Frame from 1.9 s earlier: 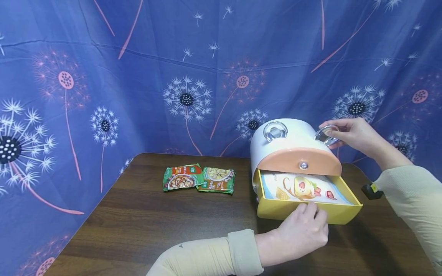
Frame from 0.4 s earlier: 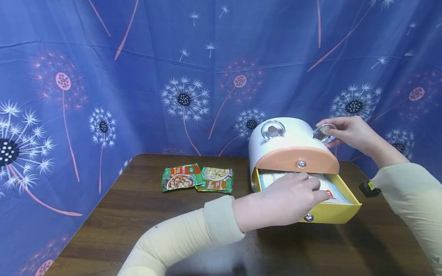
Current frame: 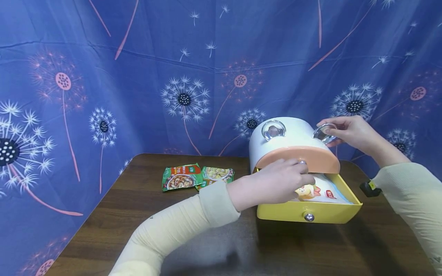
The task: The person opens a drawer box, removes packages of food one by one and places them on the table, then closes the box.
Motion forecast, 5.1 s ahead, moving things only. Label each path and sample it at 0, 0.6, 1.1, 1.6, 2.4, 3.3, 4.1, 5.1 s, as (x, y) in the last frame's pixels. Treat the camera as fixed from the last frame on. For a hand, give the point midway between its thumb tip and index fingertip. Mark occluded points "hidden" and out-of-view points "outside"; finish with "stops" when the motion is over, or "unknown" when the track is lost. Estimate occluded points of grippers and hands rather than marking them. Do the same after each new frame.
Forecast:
blue and white snack bag: (309, 190) (309, 190) (309, 190) (308, 189) (311, 188) (309, 188) (308, 182) (314, 182)
left hand: (312, 194) (309, 198) (306, 201) (311, 199) (308, 194) (311, 194) (313, 186) (321, 185)

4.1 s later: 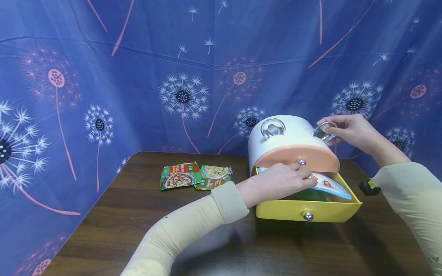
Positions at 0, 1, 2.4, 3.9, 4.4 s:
blue and white snack bag: (312, 183) (319, 184) (325, 171) (291, 152) (271, 150)
left hand: (314, 185) (322, 184) (324, 162) (282, 147) (260, 148)

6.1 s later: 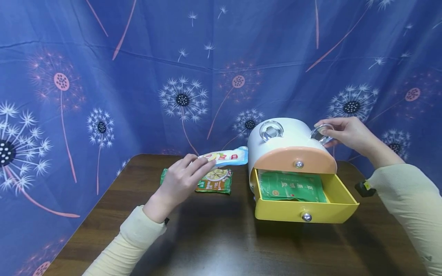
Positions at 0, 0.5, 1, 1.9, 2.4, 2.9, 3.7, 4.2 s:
blue and white snack bag: (218, 159) (216, 166) (217, 175) (226, 193) (226, 198) (225, 196) (224, 195) (223, 192)
left hand: (215, 166) (215, 173) (217, 179) (225, 195) (229, 200) stops

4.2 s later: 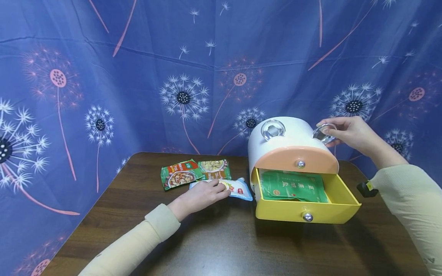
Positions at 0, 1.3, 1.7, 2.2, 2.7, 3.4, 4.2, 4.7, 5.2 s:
left hand: (228, 195) (229, 199) (227, 201) (228, 202) (231, 196) (240, 187) (256, 168) (278, 170) (295, 174)

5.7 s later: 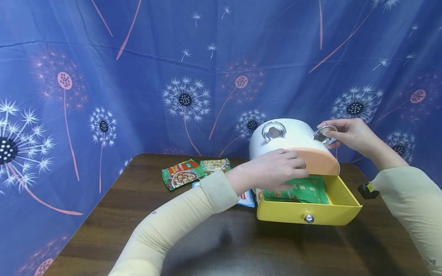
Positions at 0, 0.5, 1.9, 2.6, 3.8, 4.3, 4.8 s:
plain green food pouch: (298, 190) (298, 190) (298, 190) (298, 190) (316, 187) (318, 189) (323, 193)
left hand: (305, 183) (305, 194) (312, 198) (313, 203) (319, 207) (317, 203) (319, 200)

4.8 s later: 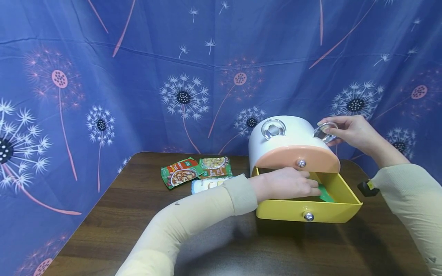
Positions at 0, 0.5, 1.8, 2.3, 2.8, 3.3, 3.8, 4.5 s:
plain green food pouch: (323, 192) (324, 194) (319, 186) (326, 183) (322, 179) (310, 171) (292, 165) (271, 163)
left hand: (319, 197) (322, 192) (326, 182) (329, 177) (326, 170) (313, 161) (293, 158) (269, 158)

